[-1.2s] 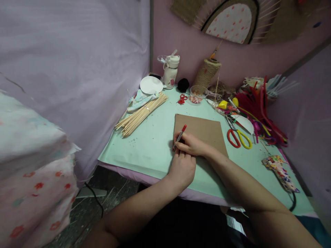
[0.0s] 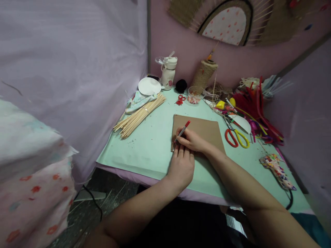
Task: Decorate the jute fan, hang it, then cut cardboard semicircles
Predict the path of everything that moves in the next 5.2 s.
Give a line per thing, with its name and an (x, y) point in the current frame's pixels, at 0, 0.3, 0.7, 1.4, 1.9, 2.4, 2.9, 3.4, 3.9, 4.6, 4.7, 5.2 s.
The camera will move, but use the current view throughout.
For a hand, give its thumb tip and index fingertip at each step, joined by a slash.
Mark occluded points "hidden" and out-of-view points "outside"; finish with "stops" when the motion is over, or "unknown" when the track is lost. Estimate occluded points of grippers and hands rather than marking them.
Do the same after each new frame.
red and grey pen: (182, 132) (182, 132) (185, 130) (193, 132) (198, 135) (204, 140) (209, 149) (210, 160) (212, 142) (206, 141) (207, 142) (209, 158)
right hand: (177, 138)/(178, 137) (177, 138)/(178, 137) (180, 135)/(181, 135) (186, 135)/(187, 136) (192, 137)/(192, 139) (197, 140)/(197, 142) (201, 148)/(202, 150) (204, 158)/(203, 160) (204, 143)/(202, 142) (199, 142)/(197, 143) (199, 142)/(197, 143) (202, 155)/(201, 155)

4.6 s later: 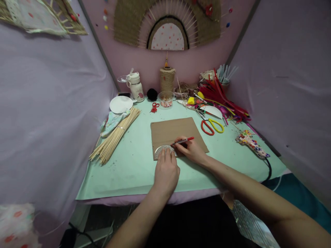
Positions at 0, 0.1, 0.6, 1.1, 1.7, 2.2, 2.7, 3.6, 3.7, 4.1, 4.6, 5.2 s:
red and grey pen: (182, 141) (183, 142) (188, 156) (187, 145) (156, 142) (155, 143) (157, 139) (163, 135) (165, 134) (172, 134) (182, 138) (191, 155)
right hand: (176, 144)/(175, 145) (176, 144)/(175, 146) (182, 155)/(181, 156) (178, 148)/(177, 150) (154, 151)/(154, 152) (153, 153)/(154, 154) (156, 147)/(156, 149) (159, 143)/(160, 144) (161, 141)/(161, 143) (168, 139)/(168, 142) (176, 142)/(176, 143) (183, 154)/(183, 155)

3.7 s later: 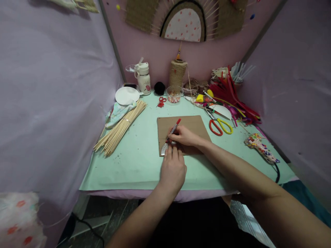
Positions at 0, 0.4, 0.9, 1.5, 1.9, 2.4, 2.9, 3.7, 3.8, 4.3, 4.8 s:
red and grey pen: (173, 130) (181, 130) (191, 135) (199, 153) (211, 162) (218, 163) (216, 162) (220, 160) stops
clear plastic protractor: (170, 149) (170, 149) (170, 149) (170, 149) (170, 149) (170, 149) (189, 154) (196, 146) stops
left hand: (179, 159)/(179, 147) (179, 160)/(179, 148) (180, 159)/(180, 147) (180, 159)/(180, 148) (180, 160)/(180, 148) (179, 160)/(181, 148) (200, 169)/(203, 157) (209, 157)/(206, 145) (209, 156)/(206, 146) (202, 157)/(206, 146) (202, 157)/(206, 148)
right hand: (169, 137)/(169, 139) (176, 136)/(176, 138) (184, 139)/(183, 140) (191, 152)/(191, 153) (198, 160)/(198, 161) (213, 156)/(207, 149) (211, 157)/(206, 149) (216, 156)/(210, 147) stops

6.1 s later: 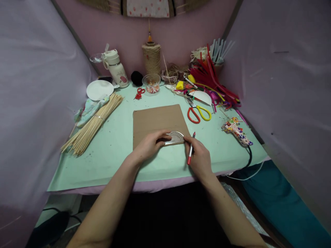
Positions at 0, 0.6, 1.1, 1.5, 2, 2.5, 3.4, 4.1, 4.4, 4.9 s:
red and grey pen: (191, 149) (191, 148) (191, 148) (191, 148) (191, 149) (192, 150) (200, 143) (160, 130) stops
left hand: (164, 142)/(171, 132) (166, 142)/(172, 134) (165, 142)/(173, 135) (167, 142)/(174, 138) (171, 144)/(177, 139) (183, 151)/(180, 137) stops
right hand: (187, 144)/(183, 139) (187, 143)/(183, 138) (187, 144)/(182, 138) (187, 143)/(183, 138) (187, 143)/(182, 138) (186, 144)/(183, 139) (190, 137)/(187, 130) (155, 138)/(159, 138) stops

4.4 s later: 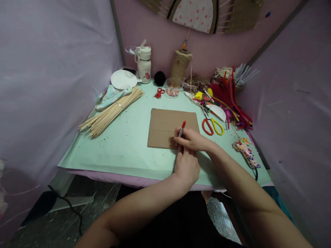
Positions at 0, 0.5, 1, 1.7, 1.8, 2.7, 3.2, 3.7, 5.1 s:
red and grey pen: (180, 133) (180, 135) (179, 133) (179, 133) (179, 133) (187, 126) (200, 126) (212, 140) (188, 139)
right hand: (175, 139)/(178, 141) (175, 140)/(178, 142) (175, 139)/(177, 140) (175, 140)/(177, 142) (175, 140)/(177, 141) (180, 129)/(184, 131) (192, 129)/(194, 131) (203, 139)/(204, 142) (181, 140)/(180, 143)

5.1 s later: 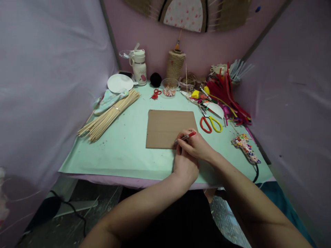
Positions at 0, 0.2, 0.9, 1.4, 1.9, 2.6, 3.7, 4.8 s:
red and grey pen: (185, 138) (183, 138) (182, 141) (185, 136) (181, 135) (190, 124) (209, 137) (216, 159)
right hand: (178, 139)/(178, 143) (176, 139)/(177, 143) (175, 142)/(176, 146) (178, 138)/(180, 142) (175, 138)/(176, 142) (183, 126)/(185, 130) (201, 136)/(200, 138) (208, 153)/(207, 157)

